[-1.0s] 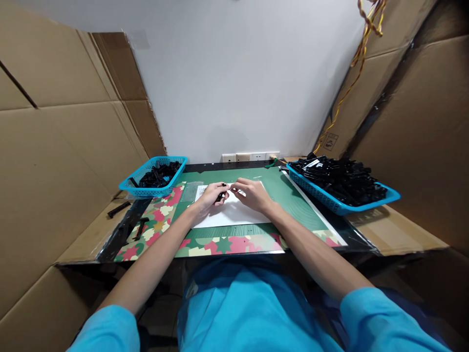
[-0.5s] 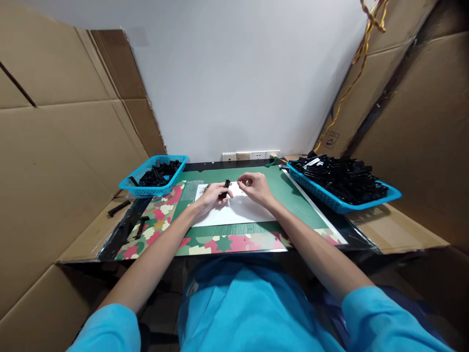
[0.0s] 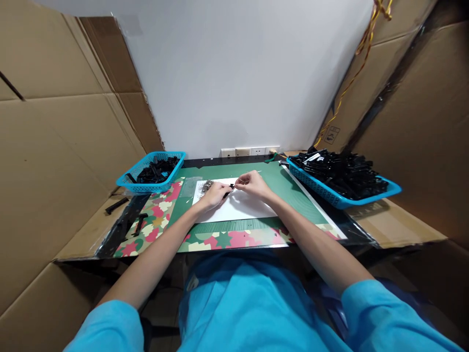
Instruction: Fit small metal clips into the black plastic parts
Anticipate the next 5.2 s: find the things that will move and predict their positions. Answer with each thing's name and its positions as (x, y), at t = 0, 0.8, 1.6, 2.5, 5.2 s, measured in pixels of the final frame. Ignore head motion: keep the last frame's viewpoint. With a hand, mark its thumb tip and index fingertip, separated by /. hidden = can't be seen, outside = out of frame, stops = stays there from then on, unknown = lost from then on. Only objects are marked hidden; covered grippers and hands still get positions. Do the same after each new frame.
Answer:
black plastic part: (229, 190) (229, 191) (226, 190) (230, 191) (203, 171)
left hand: (233, 188)/(227, 197) (233, 187)/(227, 196) (232, 186)/(225, 195) (234, 194)/(233, 194) (205, 169)/(206, 163)
right hand: (237, 185)/(237, 188) (238, 186)/(236, 187) (234, 188)/(233, 185) (241, 176)/(239, 180) (220, 184)/(221, 186)

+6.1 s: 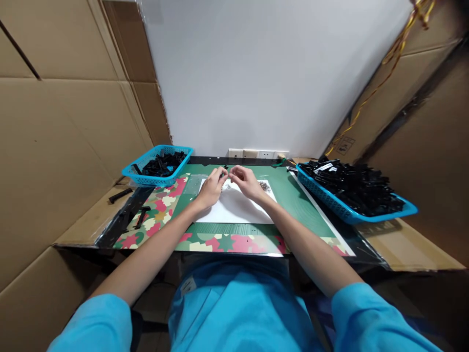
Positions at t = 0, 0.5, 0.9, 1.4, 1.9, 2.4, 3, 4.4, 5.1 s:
right hand: (229, 175)/(230, 179) (232, 180)/(230, 182) (236, 183)/(231, 183) (239, 175)/(234, 178) (232, 182)/(228, 187) (232, 181)/(230, 186) (230, 182)/(229, 189) (232, 182)/(226, 184) (233, 185)/(228, 189)

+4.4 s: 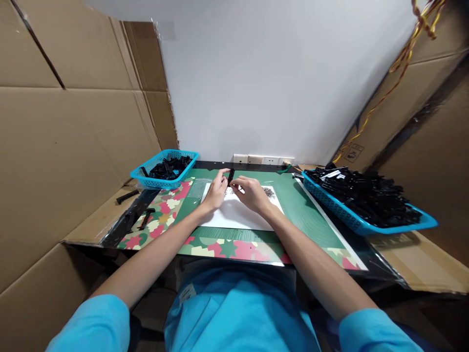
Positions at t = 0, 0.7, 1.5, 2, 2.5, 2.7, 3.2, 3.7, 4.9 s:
black plastic part: (231, 177) (231, 180) (229, 190) (237, 188) (239, 193) (238, 194) (237, 194) (235, 196) (239, 194)
left hand: (228, 178)/(231, 170) (231, 180)/(231, 171) (231, 179)/(233, 177) (236, 191)/(237, 187) (237, 199)/(238, 197) stops
right hand: (236, 186)/(230, 189) (236, 190)/(232, 193) (237, 187)/(232, 190) (240, 187)/(238, 189) (241, 180)/(237, 184) (238, 177)/(237, 185) (233, 181)/(233, 187) (234, 182)/(235, 189) (242, 179)/(240, 186)

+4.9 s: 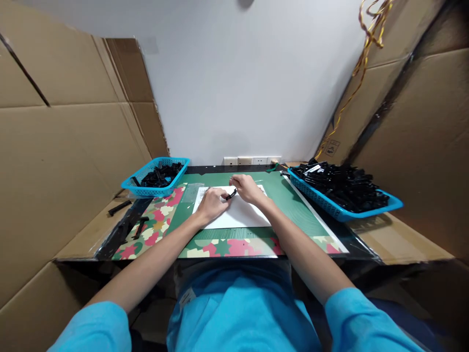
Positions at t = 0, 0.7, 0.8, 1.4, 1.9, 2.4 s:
right hand: (232, 181)/(231, 188) (234, 194)/(232, 196) (233, 195)/(232, 197) (232, 197)/(233, 198) (237, 188)/(235, 191) (227, 183)/(229, 183)

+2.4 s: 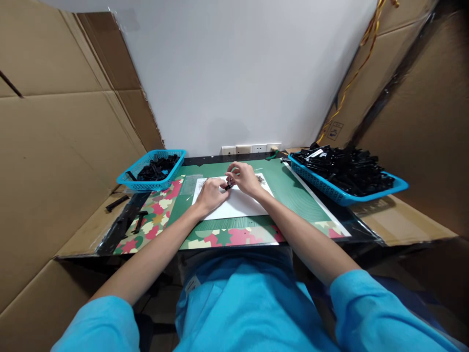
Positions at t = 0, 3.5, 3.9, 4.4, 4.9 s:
left hand: (228, 189)/(229, 191) (413, 192)/(414, 183) (228, 152)/(232, 150) (181, 175)/(184, 174) (152, 168)/(150, 166)

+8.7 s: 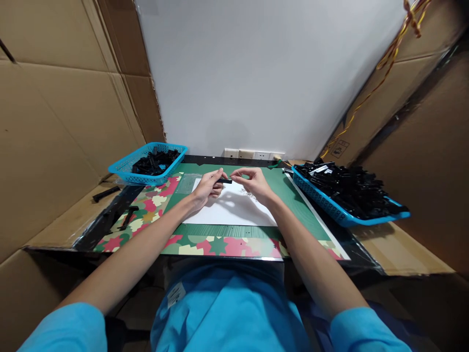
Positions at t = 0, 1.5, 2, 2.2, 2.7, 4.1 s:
black plastic part: (224, 181) (212, 191) (212, 189) (215, 187) (220, 182) (229, 195)
left hand: (225, 170)/(225, 179) (220, 169)/(212, 187) (218, 167)/(213, 185) (215, 165)/(214, 183) (228, 176)/(226, 180) (232, 198)/(235, 195)
right hand: (232, 176)/(231, 177) (218, 199)/(217, 198) (218, 196)/(219, 195) (221, 194)/(219, 186) (229, 187)/(227, 183) (235, 175)/(239, 183)

